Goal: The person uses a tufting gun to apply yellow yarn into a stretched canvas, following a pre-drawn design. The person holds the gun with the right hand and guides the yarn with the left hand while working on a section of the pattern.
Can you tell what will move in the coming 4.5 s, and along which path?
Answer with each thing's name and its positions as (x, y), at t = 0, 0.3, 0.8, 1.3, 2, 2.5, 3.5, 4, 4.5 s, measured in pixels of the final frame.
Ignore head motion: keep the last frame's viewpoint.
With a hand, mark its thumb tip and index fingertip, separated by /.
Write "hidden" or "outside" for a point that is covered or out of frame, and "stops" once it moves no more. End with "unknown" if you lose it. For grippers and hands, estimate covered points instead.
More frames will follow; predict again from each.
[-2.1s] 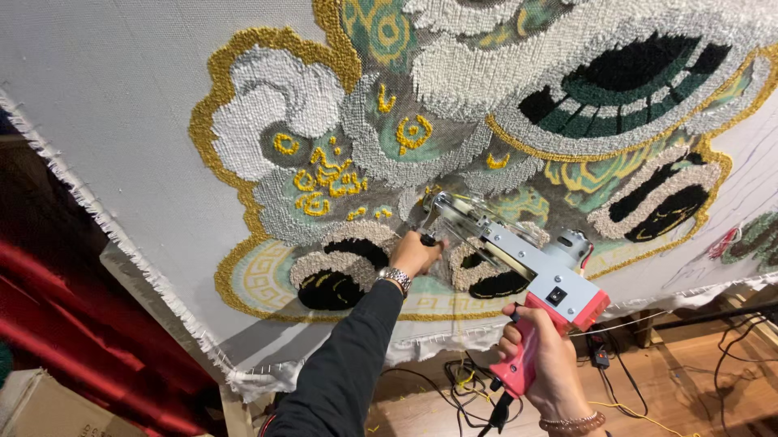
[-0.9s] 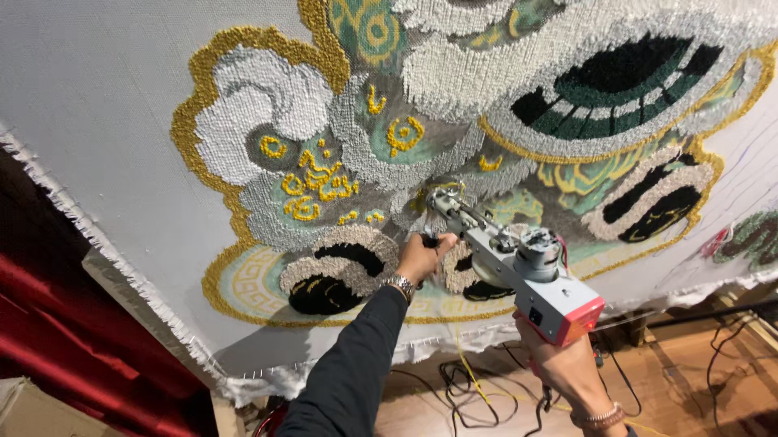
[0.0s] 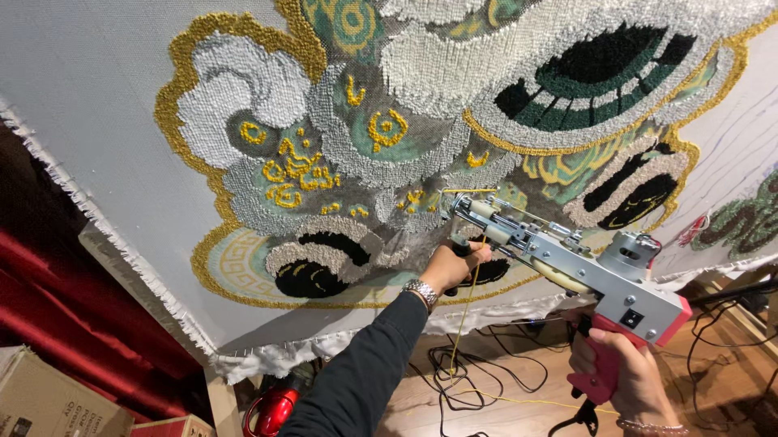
pink and silver tufting gun: (576, 269) (564, 276) (543, 274) (540, 272) (509, 257) (510, 260) (535, 262) (561, 269) (543, 266)
yellow yarn strand: (469, 297) (464, 304) (444, 308) (444, 307) (440, 292) (439, 292) (445, 297) (457, 306) (450, 305)
left hand: (486, 251)/(487, 252) (472, 257)/(473, 259) (461, 261)/(460, 268) (458, 265)/(458, 268) (446, 241)/(446, 243) (442, 244)/(442, 242) (460, 250)/(460, 244) (471, 260)/(470, 263) (460, 264)/(459, 269)
right hand: (597, 335)/(586, 328) (573, 333)/(557, 325) (557, 331)/(533, 322) (553, 328)/(530, 319) (514, 307)/(503, 298) (509, 310)/(499, 305) (550, 319)/(540, 318) (574, 326)/(547, 313) (559, 323)/(534, 312)

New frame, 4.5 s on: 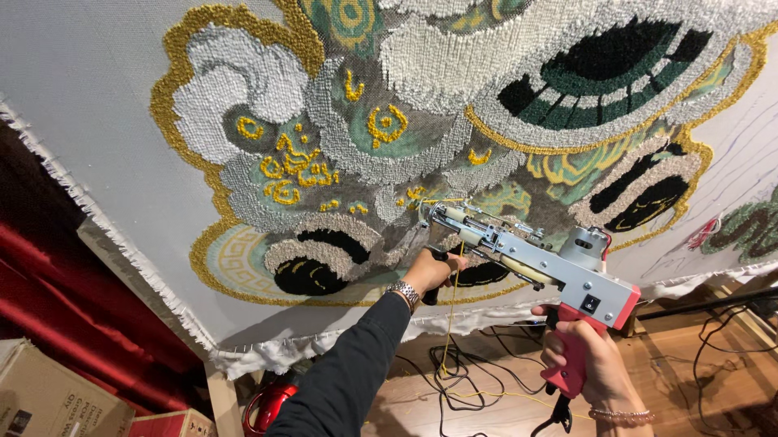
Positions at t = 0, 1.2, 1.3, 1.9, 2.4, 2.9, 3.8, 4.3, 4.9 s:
pink and silver tufting gun: (547, 266) (517, 259) (517, 259) (523, 251) (565, 260) (564, 262) (534, 254) (518, 254) (517, 255)
yellow yarn strand: (452, 303) (441, 290) (444, 291) (454, 286) (462, 300) (463, 299) (448, 294) stops
left hand: (463, 262)/(462, 268) (447, 240)/(447, 239) (447, 239)/(448, 238) (448, 234)/(449, 228) (475, 256)/(472, 259) (468, 259)/(468, 264) (457, 246)/(454, 252) (452, 238)/(450, 241) (449, 234)/(450, 229)
right hand: (562, 325)/(537, 313) (518, 314)/(508, 309) (519, 313)/(508, 307) (529, 304)/(509, 290) (580, 315)/(554, 306) (579, 319)/(549, 309) (545, 309)/(520, 299) (525, 306)/(512, 300) (529, 307)/(517, 300)

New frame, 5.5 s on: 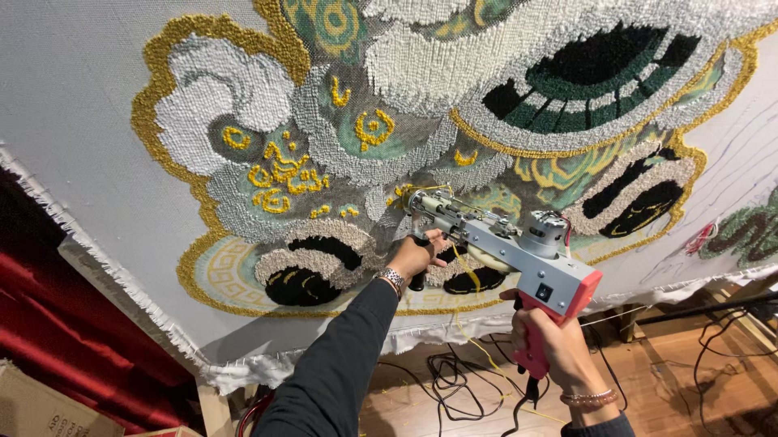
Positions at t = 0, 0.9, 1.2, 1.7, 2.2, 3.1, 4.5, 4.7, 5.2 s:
pink and silver tufting gun: (513, 259) (573, 276) (578, 281) (574, 289) (574, 290) (564, 291) (539, 278) (527, 272) (501, 275)
yellow yarn strand: (468, 277) (472, 307) (475, 296) (479, 301) (481, 303) (464, 321) (452, 314) (451, 309) (452, 303)
left hand: (442, 240)/(440, 232) (481, 261)/(472, 264) (456, 237)/(442, 236) (419, 215)/(405, 214) (412, 212)/(409, 214) (469, 269)/(472, 268) (463, 270)/(458, 272) (458, 262)/(453, 261) (434, 243)/(420, 263)
right hand: (525, 314)/(511, 304) (589, 340)/(568, 324) (592, 348)/(561, 328) (587, 357)/(557, 337) (584, 359)/(555, 337) (580, 357)/(547, 341) (547, 340)/(523, 327) (532, 333)/(512, 318) (498, 328)/(490, 324)

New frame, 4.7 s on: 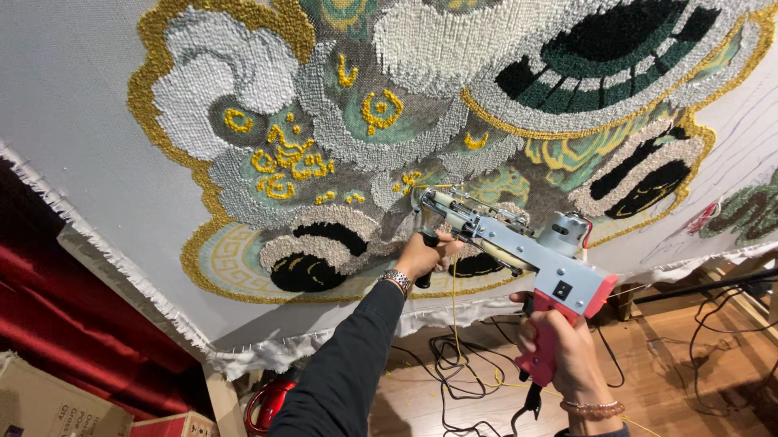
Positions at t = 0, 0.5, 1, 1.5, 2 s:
pink and silver tufting gun: (530, 254) (504, 257) (510, 258) (522, 260) (561, 274)
yellow yarn strand: (453, 291) (455, 286) (473, 290) (483, 283) (469, 298)
left hand: (460, 245)/(455, 244) (436, 227)/(422, 247) (438, 226)/(426, 245) (447, 234)/(442, 239) (472, 248)/(473, 246)
right hand: (536, 314)/(516, 299) (502, 309)/(494, 306) (507, 312)/(500, 311) (524, 317)/(522, 315) (570, 341)/(544, 320)

